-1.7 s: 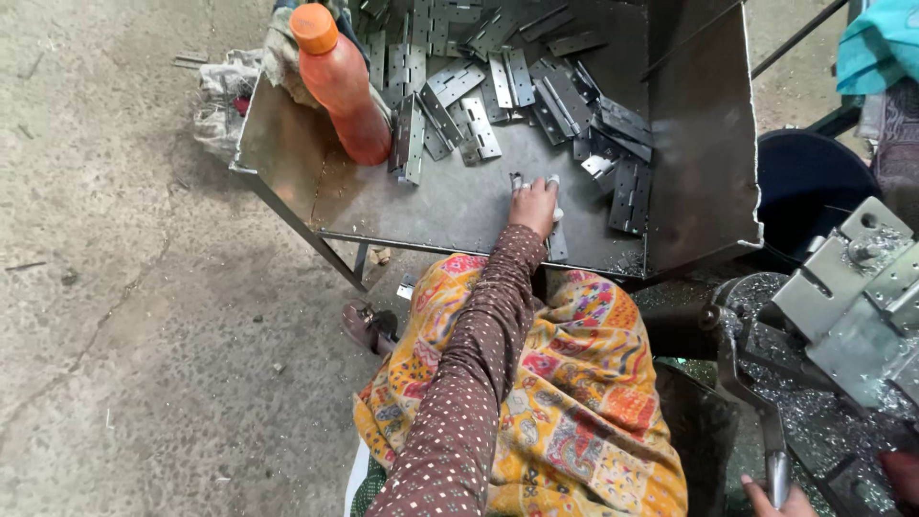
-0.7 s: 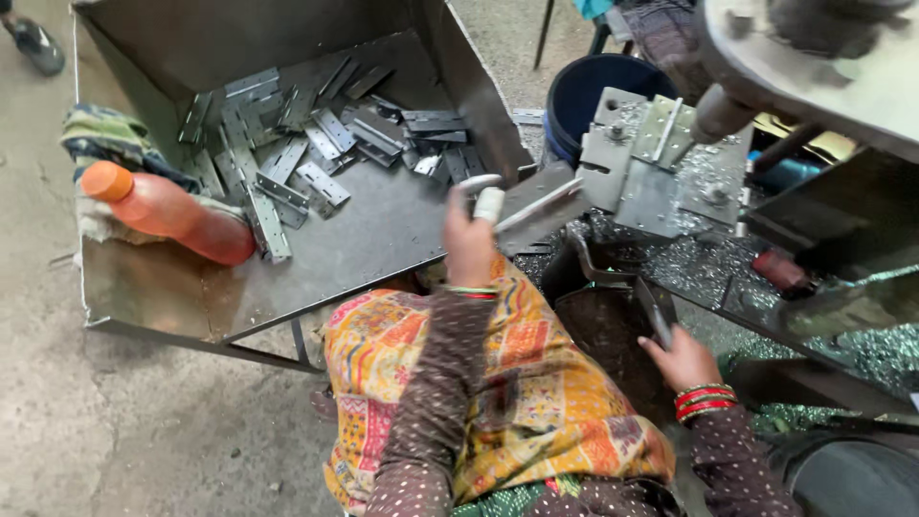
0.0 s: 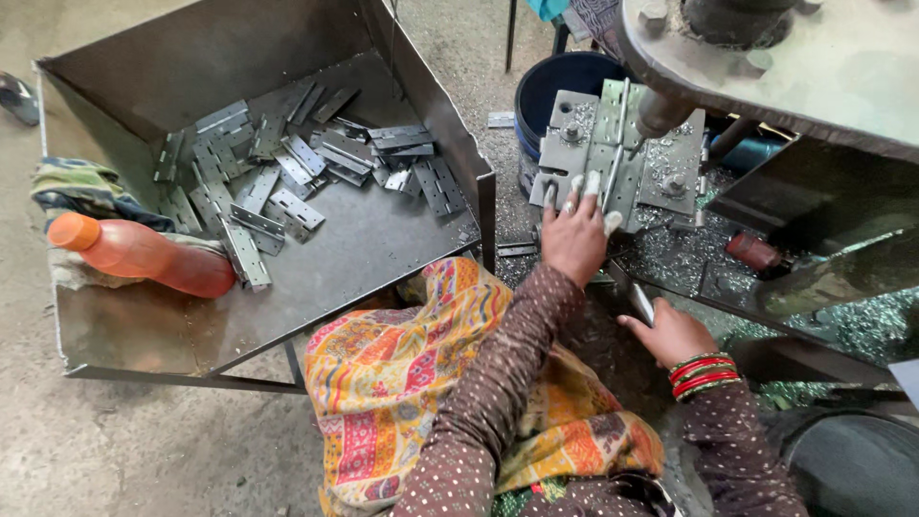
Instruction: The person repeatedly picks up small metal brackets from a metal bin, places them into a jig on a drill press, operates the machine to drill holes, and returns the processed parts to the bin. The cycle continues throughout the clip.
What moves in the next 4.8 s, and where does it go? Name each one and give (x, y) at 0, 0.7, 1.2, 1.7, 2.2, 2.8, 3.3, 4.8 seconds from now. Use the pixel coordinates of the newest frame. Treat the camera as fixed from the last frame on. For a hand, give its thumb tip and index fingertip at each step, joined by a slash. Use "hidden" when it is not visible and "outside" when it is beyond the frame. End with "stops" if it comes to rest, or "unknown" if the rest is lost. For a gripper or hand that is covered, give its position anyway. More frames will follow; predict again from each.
steel butt hinge: (610, 182) (611, 182) (612, 170) (616, 158) (619, 139) (615, 163) (626, 209) (613, 183)
left hand: (603, 223)/(595, 208) (598, 224)/(595, 213) (610, 205)/(599, 195) (616, 205)/(602, 185) (610, 192)/(603, 184) (617, 219)/(604, 209) (628, 216)/(622, 208) (608, 210)/(599, 190)

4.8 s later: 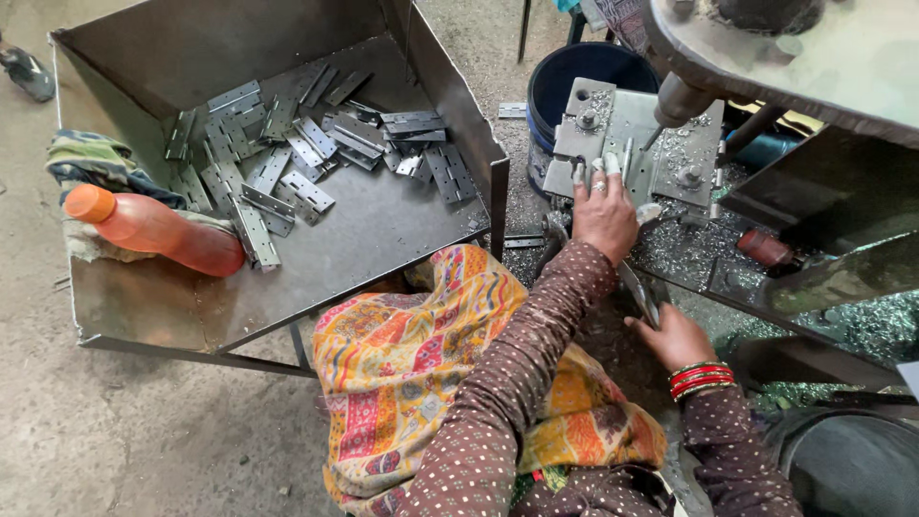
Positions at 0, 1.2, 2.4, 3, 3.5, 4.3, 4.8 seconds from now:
steel butt hinge: (627, 174) (629, 155) (628, 152) (637, 129) (637, 119) (576, 114) (576, 114)
drill press lever handle: (639, 294) (637, 300) (634, 308) (625, 310) (631, 308) hidden hidden
left hand: (621, 200)/(613, 180) (626, 190)/(617, 174) (625, 189)/(615, 182) (627, 180)/(620, 180) (626, 178)/(620, 180) (446, 238)/(431, 218) (435, 207)/(431, 205)
right hand: (629, 321)/(657, 322) (627, 327)/(656, 330) (623, 327)/(649, 328) (619, 331)/(645, 329) (620, 327)/(646, 327) (459, 220)/(455, 189) unknown

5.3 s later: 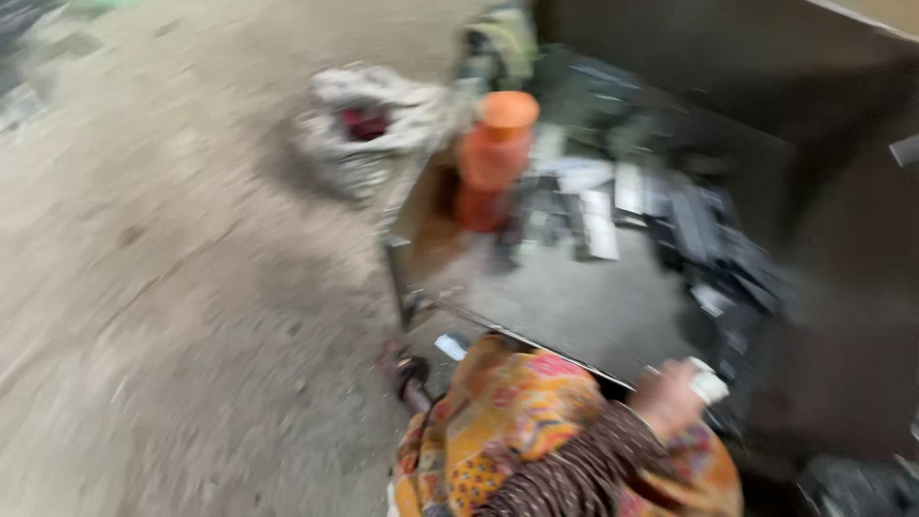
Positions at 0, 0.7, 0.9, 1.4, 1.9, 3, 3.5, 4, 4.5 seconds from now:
thin wire hook tool: hidden (688, 299) (682, 305) (666, 303) (664, 315) (547, 71) (570, 132) (624, 212) (595, 88)
left hand: (708, 398)/(697, 375) (671, 346)/(680, 339) (671, 362)/(675, 341) (659, 365)/(660, 345) (662, 380)/(652, 347) (569, 103)/(559, 100) (586, 161)/(580, 161) (603, 295)/(606, 266) (611, 91)/(617, 118)

